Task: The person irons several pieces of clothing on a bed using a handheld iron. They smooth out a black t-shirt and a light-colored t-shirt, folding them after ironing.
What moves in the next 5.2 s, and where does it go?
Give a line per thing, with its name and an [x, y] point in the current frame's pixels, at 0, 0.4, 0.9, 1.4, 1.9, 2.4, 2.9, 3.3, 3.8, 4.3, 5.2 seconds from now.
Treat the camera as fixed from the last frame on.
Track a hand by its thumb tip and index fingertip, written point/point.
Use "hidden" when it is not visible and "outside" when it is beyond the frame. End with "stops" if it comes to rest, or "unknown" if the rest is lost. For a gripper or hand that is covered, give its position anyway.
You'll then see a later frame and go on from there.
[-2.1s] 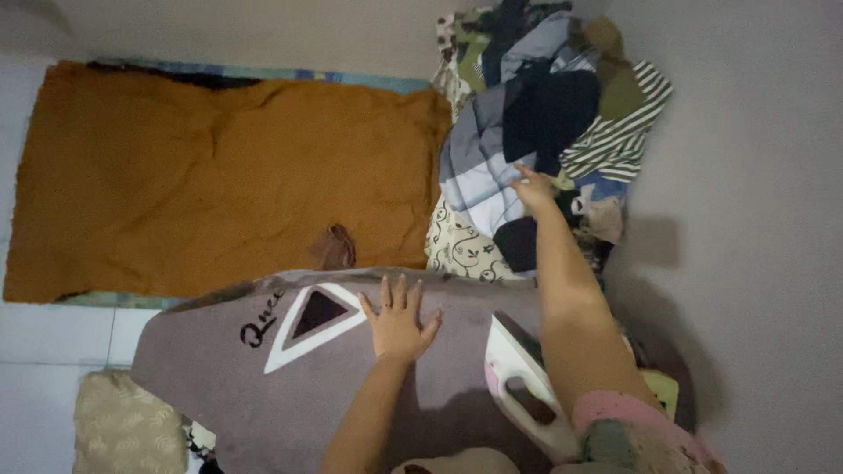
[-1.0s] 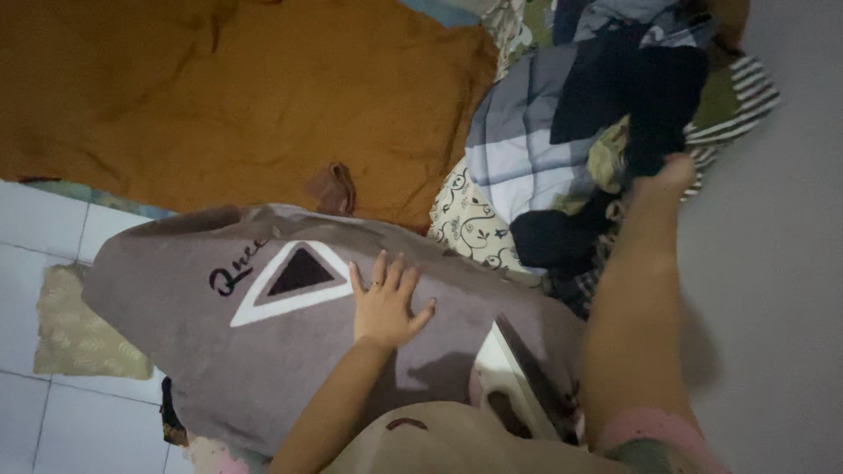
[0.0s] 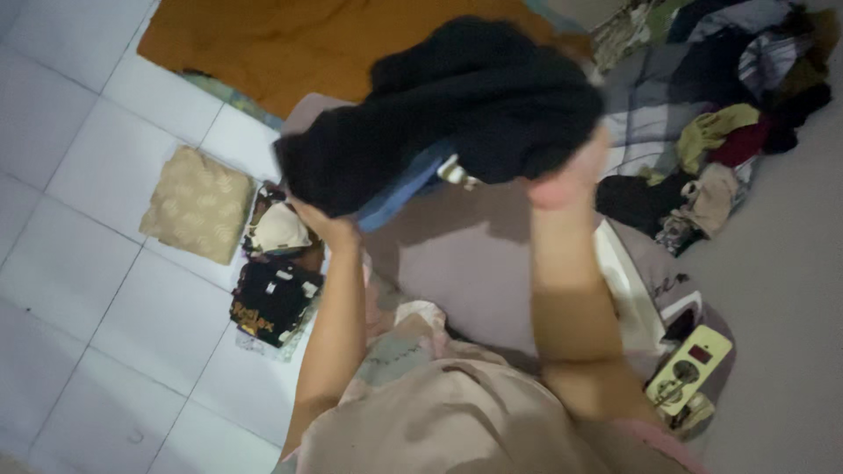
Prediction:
black underwear: [635, 201] [635, 201] [635, 201] [644, 196] [722, 182] [771, 183] outside [742, 95] [454, 160] [525, 277] outside
bunch of black, blue and striped clothes: [448, 118] [384, 159] [359, 151] stops
light green garment: hidden hidden hidden hidden hidden [706, 198] [738, 113] [577, 89] [377, 141] [421, 166] [444, 158]
left hand: [315, 191]/[308, 176] [289, 182]/[271, 182] [560, 212]/[567, 193] [584, 193]/[587, 181] [571, 190]/[574, 179] [581, 184]/[581, 176] [544, 179]/[553, 171] [429, 208]/[420, 192] [426, 212]/[405, 183] [419, 215]/[395, 189] [418, 276]/[430, 259]
right hand: [580, 106]/[557, 82] [520, 205]/[522, 196] [686, 207]/[683, 202] [658, 212]/[677, 171] [699, 205]/[728, 195] [779, 189]/[797, 188] outside [838, 104]/[820, 67] [487, 172]/[492, 151] [553, 270]/[572, 243] outside

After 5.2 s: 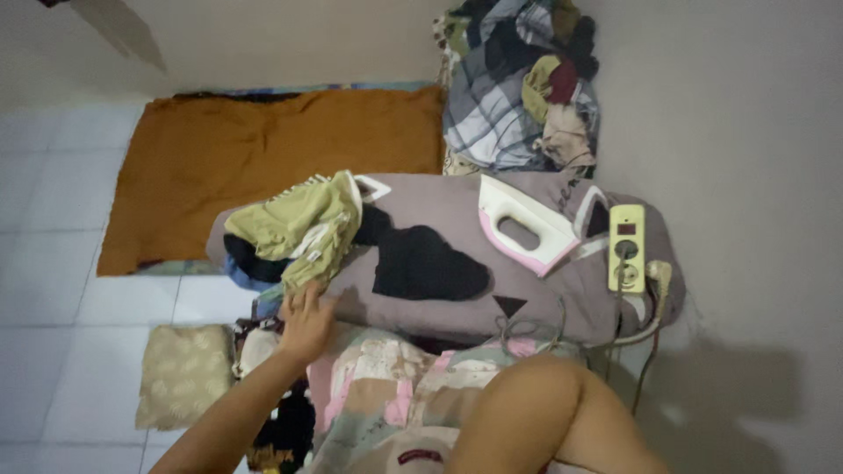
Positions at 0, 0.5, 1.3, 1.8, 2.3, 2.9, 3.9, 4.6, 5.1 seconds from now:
black underwear: [428, 266] [415, 233] [411, 231] [410, 235] [432, 217] [419, 230] [415, 221] [404, 256] [397, 269]
left hand: [334, 315]/[335, 296] [411, 275]/[410, 252] [411, 265]/[404, 249] [385, 245]/[384, 229] [379, 211]/[372, 191] [437, 301]/[424, 284] [430, 273]/[410, 239] [381, 240]/[389, 245] [373, 235]/[391, 251]
right hand: [404, 438]/[356, 393] [441, 273]/[445, 243] [460, 257]/[461, 239] [496, 239]/[497, 226] [539, 227]/[549, 217] [471, 260]/[467, 244] [439, 250]/[450, 216] [469, 239]/[469, 213] [471, 228]/[473, 215]

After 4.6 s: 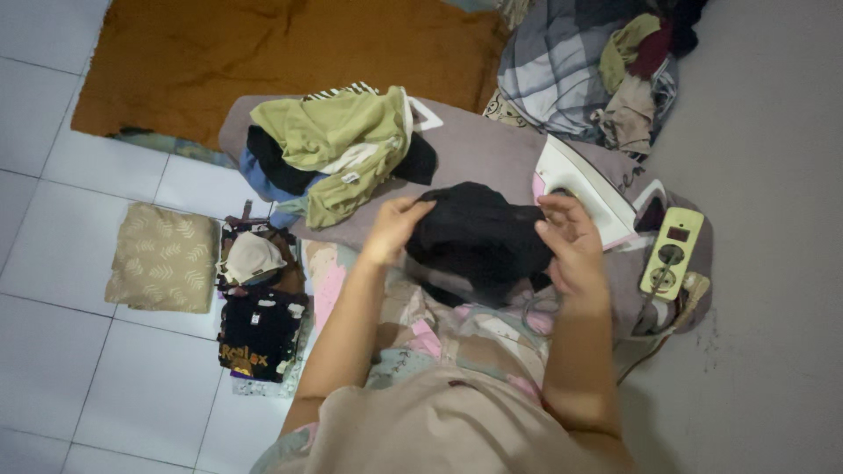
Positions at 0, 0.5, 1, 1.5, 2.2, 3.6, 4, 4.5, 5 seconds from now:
black underwear: [481, 237] [471, 250] [509, 235] [532, 234] [463, 221] [496, 209] [504, 235] [516, 237] [510, 246]
left hand: [429, 203]/[435, 209] [426, 197]/[438, 217] [494, 244]/[484, 214] [466, 263]/[461, 244] [407, 183]/[436, 173] [446, 219]/[452, 208] [395, 209]/[392, 201] [417, 212]/[403, 186] [383, 203]/[433, 215]
right hand: [535, 229]/[544, 202] [540, 217]/[547, 204] [531, 228]/[534, 216] [603, 219]/[615, 204] [505, 281]/[492, 274] [550, 241]/[562, 214] [611, 244]/[627, 239] [606, 236]/[605, 216] [561, 245]/[563, 237]

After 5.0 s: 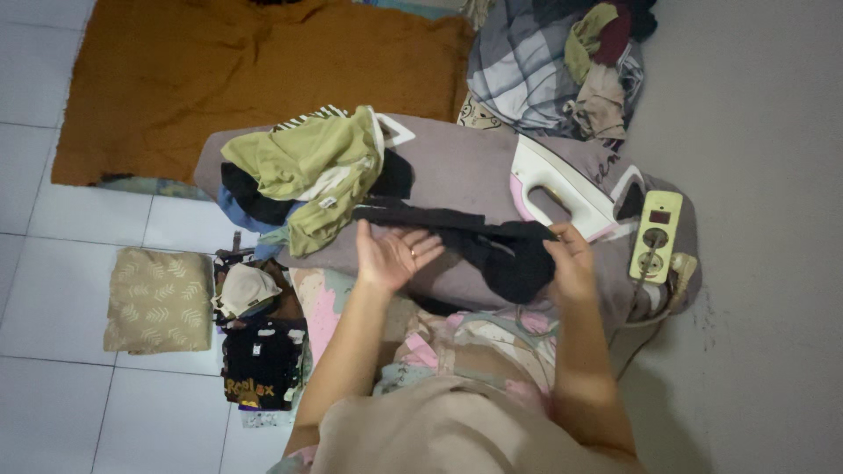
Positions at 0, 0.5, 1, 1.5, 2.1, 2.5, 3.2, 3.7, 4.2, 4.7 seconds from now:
white and pink iron: [558, 191] [558, 191] [558, 191] [558, 191] [558, 191] [558, 191] [558, 191] [540, 207] [479, 236] [556, 207]
black underwear: [494, 248] [485, 248] [462, 249] [502, 169] [468, 202] [465, 215] [462, 200] [444, 201] [436, 205] [431, 210]
left hand: [363, 217]/[416, 223] [385, 221]/[394, 224] [365, 210]/[362, 199] [381, 177]/[382, 153] [407, 238]/[389, 212] [386, 223]/[387, 213] [391, 241]/[388, 232] [499, 259]/[503, 222] [387, 221]/[356, 216] [482, 251]/[484, 219]
right hand: [544, 242]/[545, 233] [556, 231]/[569, 233] [544, 249]/[559, 258] [615, 198]/[615, 191] [521, 263]/[529, 241] [551, 248]/[555, 237] [556, 237]/[557, 225] [527, 234]/[544, 209] [539, 220]/[559, 210] [600, 237]/[633, 231]

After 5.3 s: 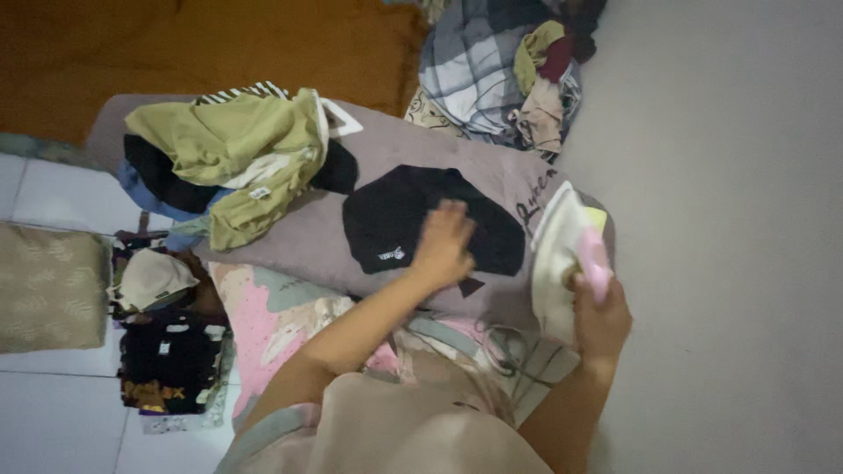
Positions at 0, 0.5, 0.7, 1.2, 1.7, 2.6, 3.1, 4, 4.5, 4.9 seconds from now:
white and pink iron: [570, 263] [485, 218] [490, 234] [515, 252] [648, 242] outside [524, 248] [664, 288] [739, 305] [657, 290]
black underwear: [421, 221] [427, 237] [424, 238] [426, 238] [455, 223] [455, 222] [441, 228] [452, 217] [504, 222] [450, 224]
left hand: [470, 256]/[471, 220] [410, 269]/[398, 231] [413, 264]/[395, 227] [417, 268]/[374, 215] [417, 232]/[407, 208] [436, 251]/[434, 230] [395, 247]/[392, 236] [447, 287]/[463, 257] [462, 208]/[461, 199] [405, 229]/[384, 222]
right hand: [581, 279]/[591, 278] [464, 186]/[484, 190] [465, 204]/[484, 207] [475, 220]/[495, 224] [554, 212]/[568, 214] [616, 258]/[618, 262] [476, 215]/[495, 217] [594, 251]/[599, 258] [629, 266]/[626, 272] [591, 252]/[595, 249]

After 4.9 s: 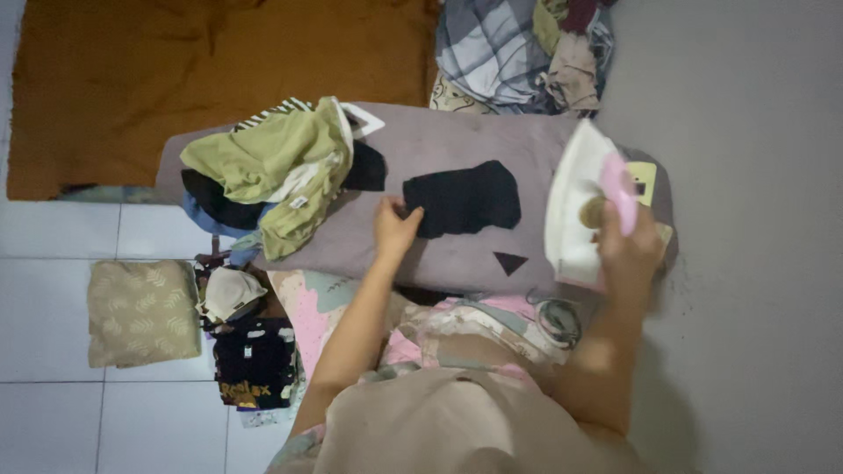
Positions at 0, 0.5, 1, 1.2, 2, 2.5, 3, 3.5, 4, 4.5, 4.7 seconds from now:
white and pink iron: [590, 204] [454, 201] [525, 200] [560, 204] [562, 197] [560, 196] [495, 199] [428, 206] [434, 205] [533, 200] [529, 200]
black underwear: [462, 200] [434, 208] [453, 202] [462, 207] [448, 212] [417, 211] [372, 220] [372, 220] [372, 220] [379, 221] [334, 249]
left hand: [423, 212]/[402, 208] [413, 211]/[408, 216] [407, 212]/[403, 219] [412, 215]/[397, 210] [482, 245]/[480, 227] [407, 191]/[402, 184] [363, 205]/[365, 197] [351, 219]/[354, 213] [350, 206]/[355, 207] [418, 212]/[394, 200] [408, 215]/[390, 194]
right hand: [610, 209]/[616, 206] [450, 183]/[471, 180] [529, 183]/[547, 182] [563, 183]/[585, 185] [562, 177]/[586, 181] [562, 177]/[584, 179] [503, 192]/[524, 191] [422, 193]/[438, 186] [438, 195]/[457, 186] [538, 187]/[575, 164] [529, 187]/[554, 159]

